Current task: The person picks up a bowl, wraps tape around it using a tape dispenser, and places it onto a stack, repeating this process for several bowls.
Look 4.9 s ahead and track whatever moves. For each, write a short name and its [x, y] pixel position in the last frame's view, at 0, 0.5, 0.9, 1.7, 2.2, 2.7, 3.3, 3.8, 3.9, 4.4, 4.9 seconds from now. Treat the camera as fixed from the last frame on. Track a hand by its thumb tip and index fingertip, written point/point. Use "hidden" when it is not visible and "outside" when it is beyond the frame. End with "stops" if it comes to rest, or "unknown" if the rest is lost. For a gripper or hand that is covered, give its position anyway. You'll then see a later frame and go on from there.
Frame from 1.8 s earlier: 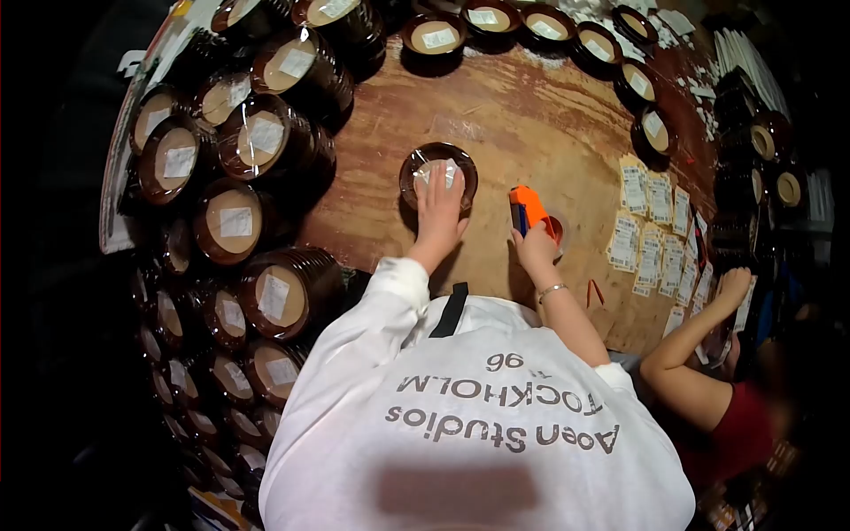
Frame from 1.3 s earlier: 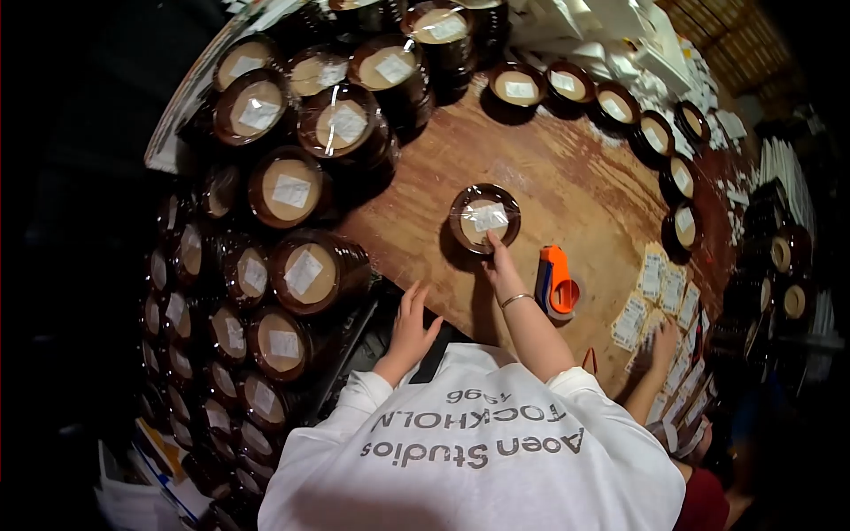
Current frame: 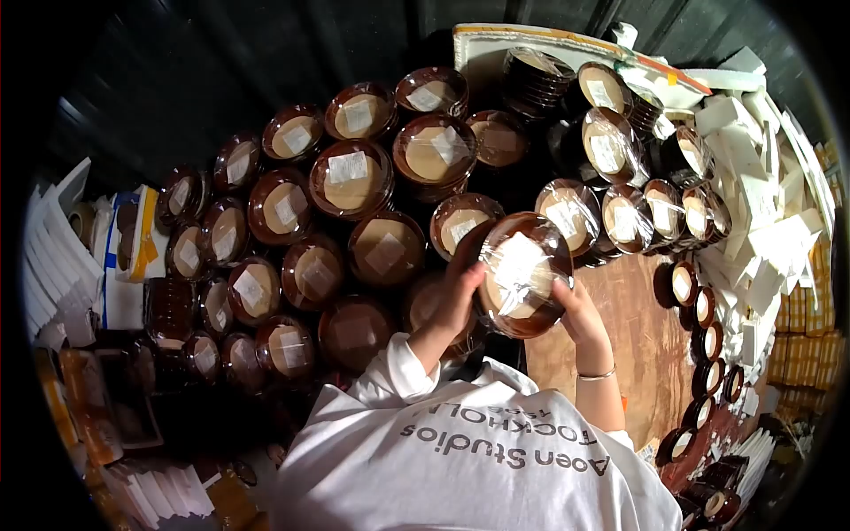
brown glazed bowl bundle with label: [519, 273] [495, 157] [516, 83] [239, 294] [196, 320] [200, 314] [202, 312] [201, 315] [198, 317] [160, 332] [195, 311]
left hand: [480, 264]/[488, 230] [441, 213]/[429, 173] [385, 247]/[377, 226] [263, 314]/[266, 303] [205, 339]/[212, 342] [205, 331]/[211, 332] [198, 329]/[214, 332] [206, 337]/[214, 333] [204, 341]/[212, 338] [168, 369]/[180, 354] [200, 336]/[210, 334]
right hand: [561, 272]/[543, 259] [541, 165]/[520, 172] [556, 99]/[539, 98] [291, 282]/[296, 256] [368, 247]/[365, 237] unknown

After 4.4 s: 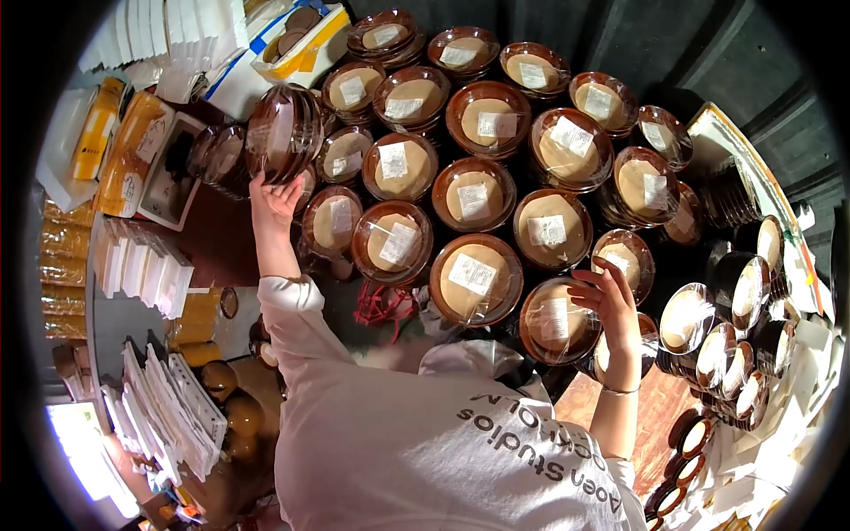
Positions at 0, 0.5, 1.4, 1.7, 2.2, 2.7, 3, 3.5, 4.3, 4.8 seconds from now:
brown glazed bowl bundle with label: [284, 133] [334, 141] [336, 144] [338, 145] [339, 147] [446, 197] hidden hidden hidden hidden
brown glazed bowl bundle with label: [695, 435] [695, 435] [695, 435] [695, 435] [695, 435] [695, 435] [695, 435] [695, 435] [693, 437] [646, 451]
left hand: [260, 172]/[283, 168] [316, 167]/[324, 172] [311, 165]/[325, 173] [315, 170]/[325, 186] [320, 160]/[318, 172] [598, 261]/[597, 254] [636, 463]/[647, 456] [634, 471]/[635, 464] [690, 428]/[695, 420] [646, 439]/[653, 431]

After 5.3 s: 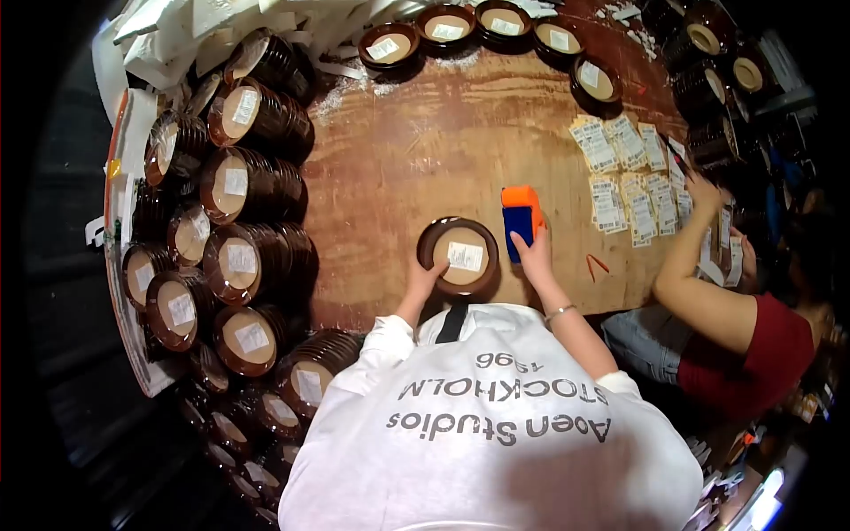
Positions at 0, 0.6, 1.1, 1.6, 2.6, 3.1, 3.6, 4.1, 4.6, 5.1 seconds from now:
orange and blue tape dispenser: [521, 220] [492, 189] [497, 208] [500, 222] [503, 199] [485, 272] [455, 329] [453, 340] [454, 335] [457, 361]
left hand: [446, 262]/[432, 249] [424, 248]/[414, 237] [415, 244]/[412, 234] [411, 224]/[424, 223] [409, 250]/[427, 245] [421, 291]/[426, 234] [430, 371]/[440, 333] [425, 366]/[426, 355] [400, 350]/[397, 346] [366, 341]/[372, 341]
right hand: [513, 232]/[529, 223] [479, 205]/[494, 203] [483, 229]/[499, 221] [490, 241]/[503, 237] [497, 216]/[514, 205] [487, 321]/[491, 282] [484, 368]/[476, 337] [481, 380]/[472, 351] [480, 385]/[472, 356] [472, 417]/[464, 371]

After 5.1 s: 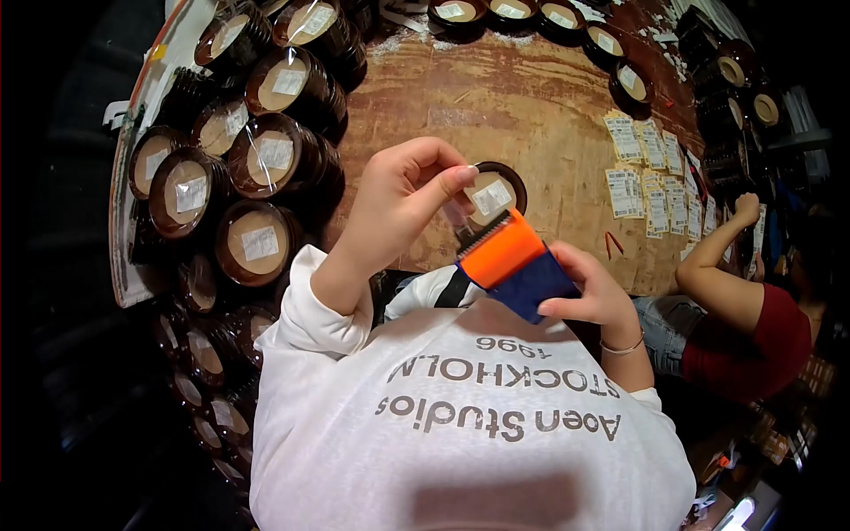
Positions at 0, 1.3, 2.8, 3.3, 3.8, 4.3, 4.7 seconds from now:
orange and blue tape dispenser: [515, 263] [600, 160] [619, 202] [579, 212] [559, 185] [603, 210] [623, 228]
left hand: [471, 172]/[471, 181] [428, 187]/[420, 188] [508, 236]/[497, 186] [524, 230]/[545, 199] [523, 221]/[528, 208] [532, 209]/[533, 196] [532, 176]/[527, 169]
right hand: [540, 312]/[531, 265] [612, 167]/[620, 144] [622, 207]/[634, 198] [574, 216]/[585, 213] [535, 204]/[532, 193] [606, 217]/[604, 214] [638, 239]/[616, 239]

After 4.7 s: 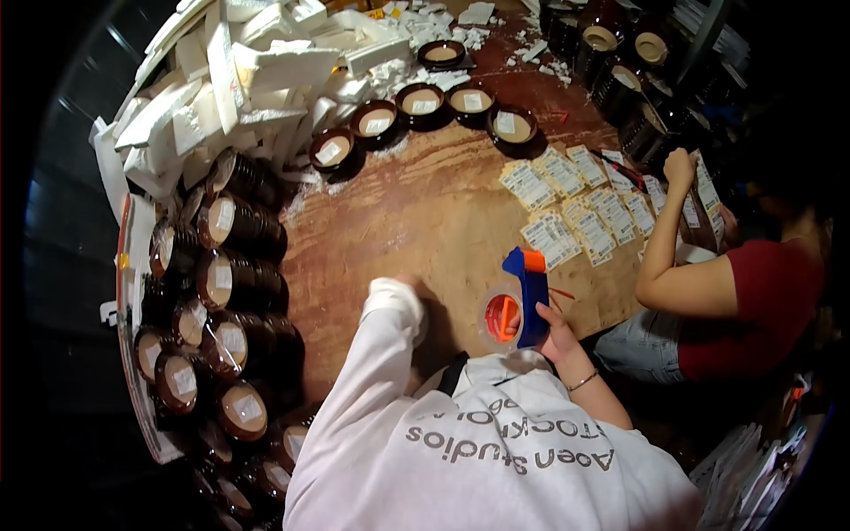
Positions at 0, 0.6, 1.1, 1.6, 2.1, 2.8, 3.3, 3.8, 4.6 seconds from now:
orange and blue tape dispenser: [519, 300] [476, 285] [444, 336] [461, 327] [443, 337] [435, 367] [456, 335] [477, 307] [484, 290]
brown glazed bowl bundle with label: [399, 323] [379, 332] [403, 307] [413, 310] [423, 314] stops
left hand: [439, 282]/[436, 275] [356, 303]/[375, 308] [368, 303]/[380, 305] [381, 321]/[393, 320] [442, 341]/[462, 348] [391, 353]/[392, 347] [288, 351]/[289, 349] [356, 321]/[359, 325] [390, 313]/[384, 314]
right hand: [539, 303]/[518, 313] [497, 287]/[479, 299] [457, 374]/[445, 330] [465, 361]/[459, 322] [451, 368]/[440, 331] [455, 392]/[439, 356] [474, 356]/[469, 323] [483, 324]/[495, 299] [490, 300]/[502, 281]

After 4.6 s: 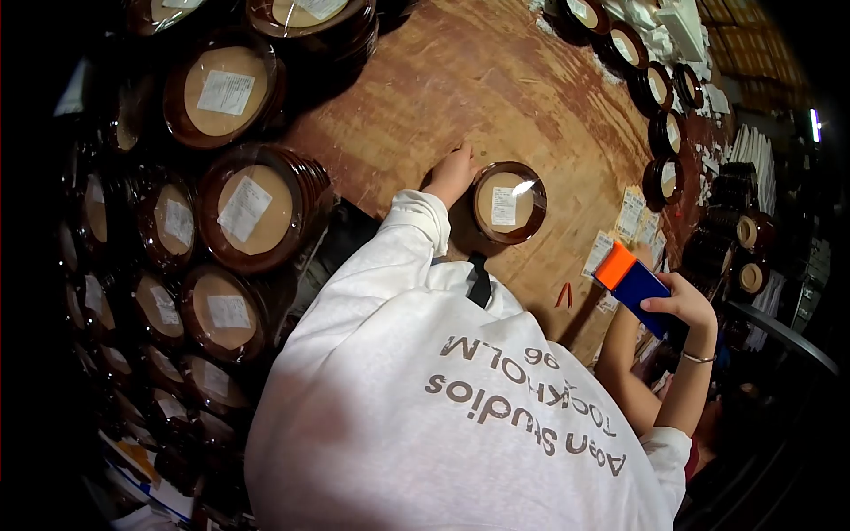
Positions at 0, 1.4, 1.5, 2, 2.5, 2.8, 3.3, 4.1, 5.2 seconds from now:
orange and blue tape dispenser: [635, 287] [618, 292] [614, 289] [576, 299] [571, 255] [569, 230] [536, 224] [566, 192] [606, 235]
brown glazed bowl bundle with label: [509, 203] [515, 204] [512, 202] [510, 198] [539, 176] [539, 146] [511, 118] [554, 115] [529, 113]
left hand: [480, 162]/[470, 154] [514, 275]/[551, 237] [507, 260]/[544, 227] [502, 239]/[535, 220] [545, 198]/[547, 176] [560, 128]/[550, 128] [505, 77]/[508, 88] [543, 98]/[560, 84] [536, 102]/[511, 94]
right hand: [645, 306]/[644, 295] [620, 305]/[623, 298] [613, 298]/[615, 295] [577, 303]/[572, 305] [585, 248]/[563, 250] [587, 223]/[569, 227] [562, 214]/[542, 214] [590, 184]/[573, 180] [622, 235]/[598, 232]

